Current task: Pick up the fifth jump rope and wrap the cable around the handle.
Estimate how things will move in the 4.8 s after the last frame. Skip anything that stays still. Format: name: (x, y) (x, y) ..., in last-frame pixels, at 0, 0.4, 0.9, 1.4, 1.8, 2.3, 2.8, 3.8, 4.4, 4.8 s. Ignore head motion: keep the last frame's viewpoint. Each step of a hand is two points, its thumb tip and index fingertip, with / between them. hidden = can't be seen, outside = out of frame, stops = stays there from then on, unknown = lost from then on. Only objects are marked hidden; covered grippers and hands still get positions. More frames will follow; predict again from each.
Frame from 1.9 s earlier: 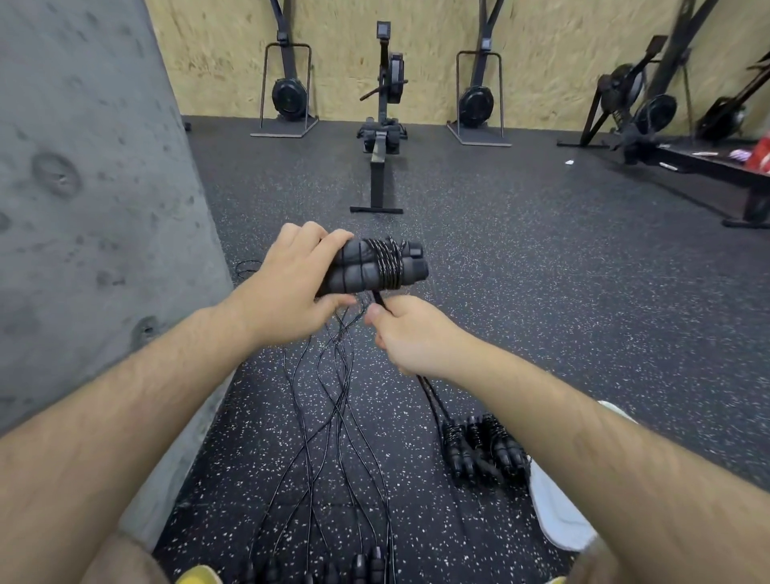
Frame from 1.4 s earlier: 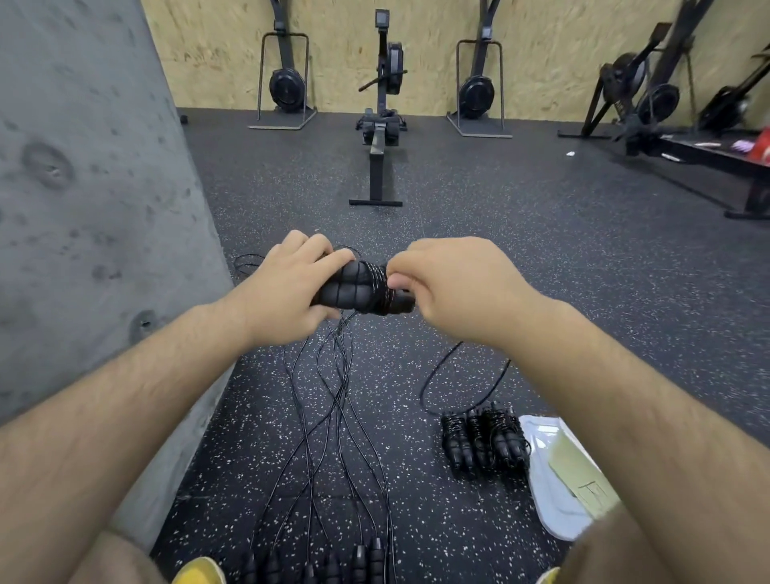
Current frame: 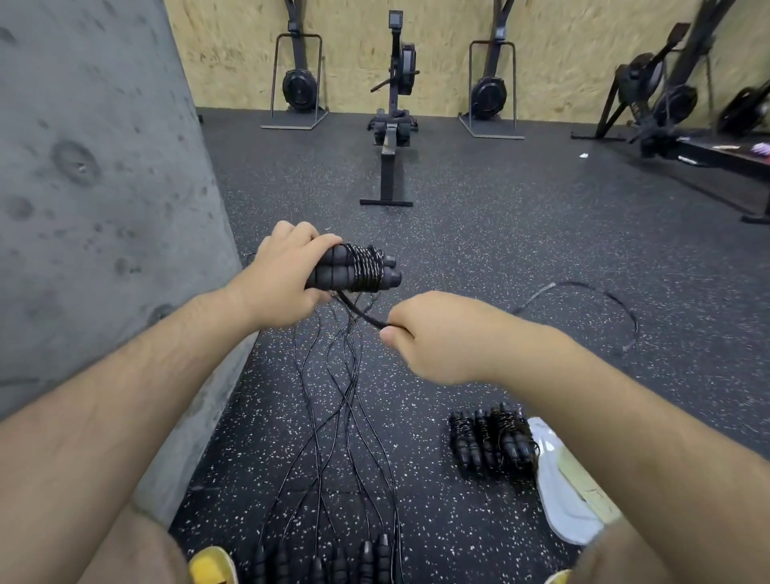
black jump rope with foam handles: (351, 269) (378, 302) (425, 297) (363, 265) (362, 273) (408, 324) (411, 256) (378, 235) (368, 210) (345, 202)
left hand: (326, 296)/(336, 240) (347, 317)/(372, 270) (394, 332)/(409, 263) (337, 293)/(337, 241) (332, 296)/(341, 250) (374, 336)/(394, 293) (400, 295)/(388, 233) (363, 276)/(348, 237) (373, 235)/(394, 187) (335, 218)/(358, 185)
right hand: (384, 327)/(409, 346) (412, 258)/(409, 265) (427, 256)/(423, 271) (358, 321)/(362, 347) (366, 311)/(391, 342) (423, 253)/(426, 261) (394, 302)/(369, 312) (373, 280)/(369, 277) (391, 242)/(397, 217) (397, 242)/(397, 240)

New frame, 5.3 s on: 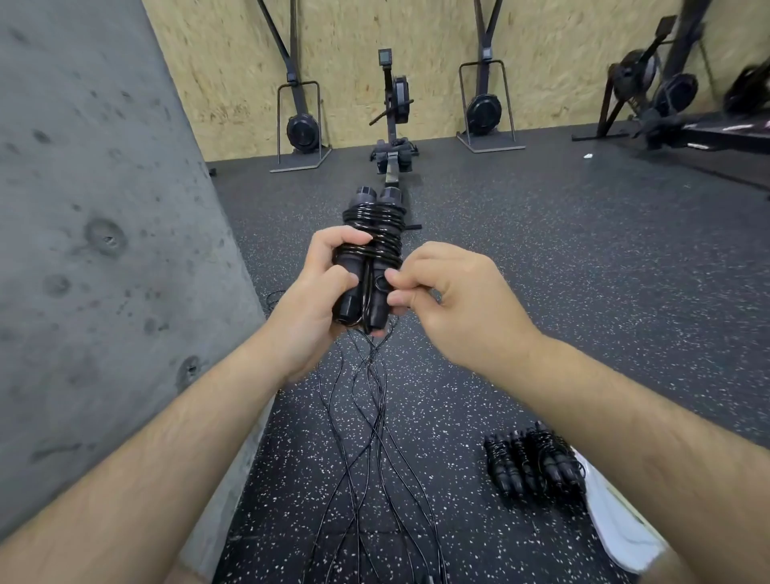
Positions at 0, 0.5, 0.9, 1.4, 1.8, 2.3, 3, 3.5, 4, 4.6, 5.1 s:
black jump rope with foam handles: (369, 255) (373, 254) (374, 257) (364, 249) (354, 243) (368, 243) (383, 247) (374, 247) (378, 246) (403, 246) (437, 261)
left hand: (354, 283)/(367, 242) (365, 282)/(371, 241) (365, 286)/(377, 243) (369, 285)/(368, 241) (369, 291)/(368, 237) (364, 301)/(377, 248) (395, 310)/(404, 232) (376, 322)/(392, 248) (383, 308)/(390, 243) (398, 298)/(375, 236) (441, 320)/(420, 243)
right hand: (397, 287)/(399, 293) (398, 288)/(394, 285) (392, 280)/(388, 270) (387, 289)/(374, 270) (382, 285)/(374, 270) (381, 279)/(378, 267) (396, 289)/(398, 290) (373, 313)/(382, 305) (377, 311)/(365, 305) (391, 287)/(421, 232) (434, 302)/(416, 245)

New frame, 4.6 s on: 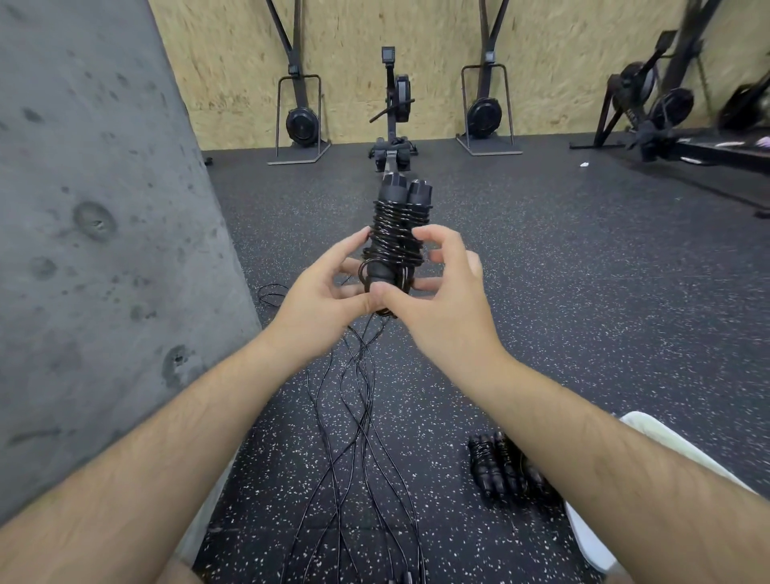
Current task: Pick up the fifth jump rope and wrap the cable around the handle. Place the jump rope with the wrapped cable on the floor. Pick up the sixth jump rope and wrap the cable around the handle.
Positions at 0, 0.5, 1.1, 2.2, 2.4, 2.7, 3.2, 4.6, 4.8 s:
black jump rope with foam handles: (395, 243) (427, 260) (500, 291) (550, 523) (557, 532) stops
black jump rope with foam handles: (403, 581) (403, 581) (403, 581) (403, 581) (403, 581) (403, 581) (403, 581) outside outside
left hand: (387, 295)/(367, 233) (429, 319)/(411, 242) (493, 320)/(492, 266) (557, 551)/(537, 499) (560, 553)/(542, 505) (533, 475)/(532, 448) (418, 467)/(414, 447) outside/(420, 576) (417, 579)/(415, 571)
right hand: (380, 284)/(412, 231) (423, 300)/(407, 243) (516, 318)/(514, 273) (558, 542)/(555, 507) (566, 546)/(561, 513) (542, 474)/(533, 460) (424, 461)/(426, 449) outside/(423, 582) outside

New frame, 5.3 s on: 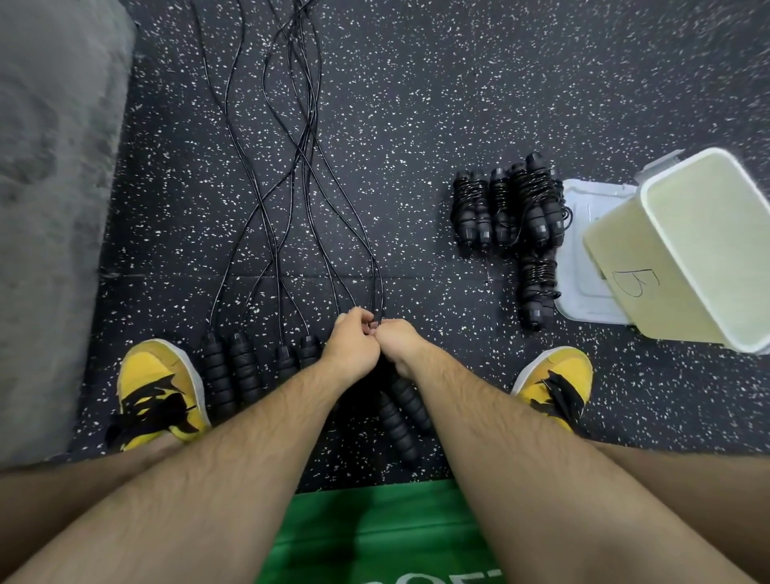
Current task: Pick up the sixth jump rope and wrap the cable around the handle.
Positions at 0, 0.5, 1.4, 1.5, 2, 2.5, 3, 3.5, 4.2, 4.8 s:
black jump rope with foam handles: (405, 417) (397, 378) hidden hidden hidden hidden hidden hidden hidden hidden
left hand: (364, 337)/(374, 322) (393, 301)/(399, 312) unknown
right hand: (368, 334)/(363, 330) (392, 294)/(387, 304) unknown

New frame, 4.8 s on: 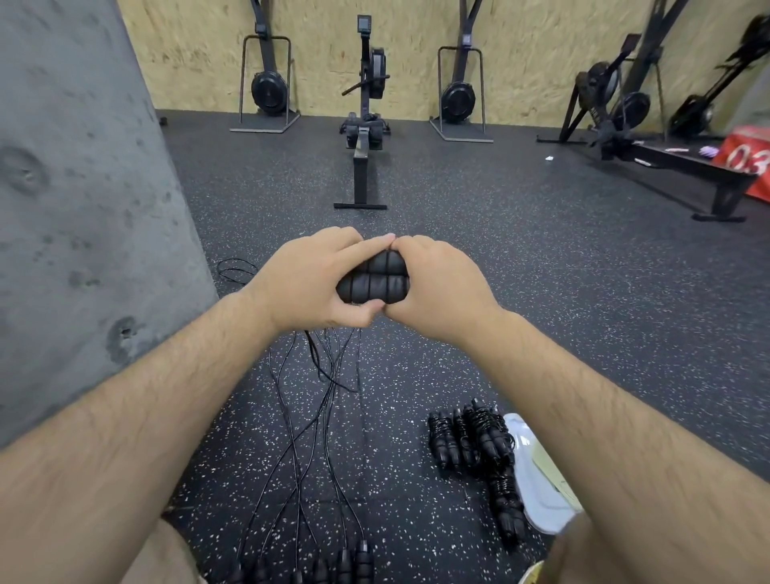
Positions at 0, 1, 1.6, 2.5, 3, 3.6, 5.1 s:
black jump rope with foam handles: (375, 277) (371, 262) (332, 224) (340, 271) (336, 275) (353, 314) (359, 302)
left hand: (378, 305)/(390, 237) (371, 292)/(359, 223) (334, 256)/(329, 184) (329, 296)/(336, 237) (335, 302)/(334, 233) (348, 334)/(360, 282) (353, 320)/(355, 271)
right hand: (383, 298)/(394, 264) (377, 298)/(418, 196) (261, 295)/(255, 319) (362, 280)/(387, 284) (366, 272)/(383, 281) (403, 258)/(397, 269) (400, 268)/(399, 270)

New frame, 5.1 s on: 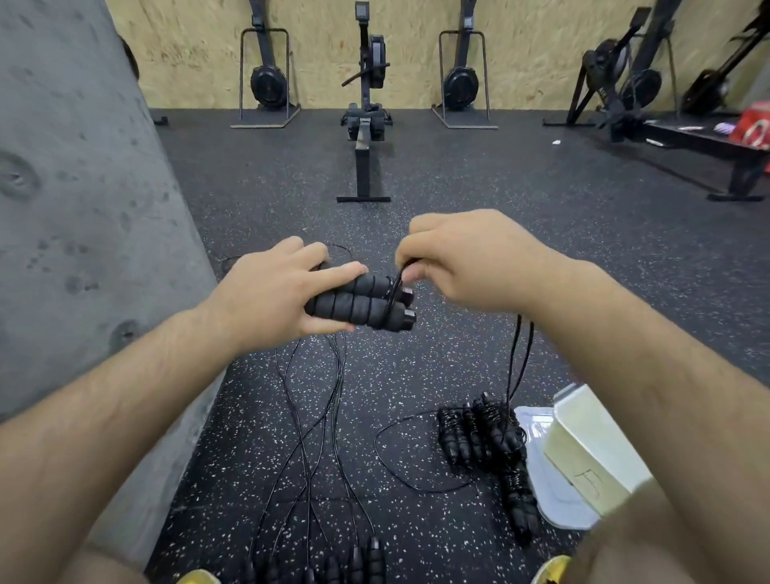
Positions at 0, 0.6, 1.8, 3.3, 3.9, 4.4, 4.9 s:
black jump rope with foam handles: (359, 301) (366, 263) (379, 311) (355, 273) (402, 283) (359, 236) (328, 259)
left hand: (353, 320)/(354, 269) (368, 296)/(361, 228) (375, 333)/(380, 276) (359, 305)/(323, 253) (387, 328)/(385, 264) (347, 278)/(335, 220) (315, 295)/(313, 234)
right hand: (401, 264)/(400, 266) (395, 286)/(388, 297) (404, 250)/(404, 254) (382, 270)/(390, 275) (398, 260)/(383, 265) (345, 282)/(326, 311) (353, 296)/(378, 312)

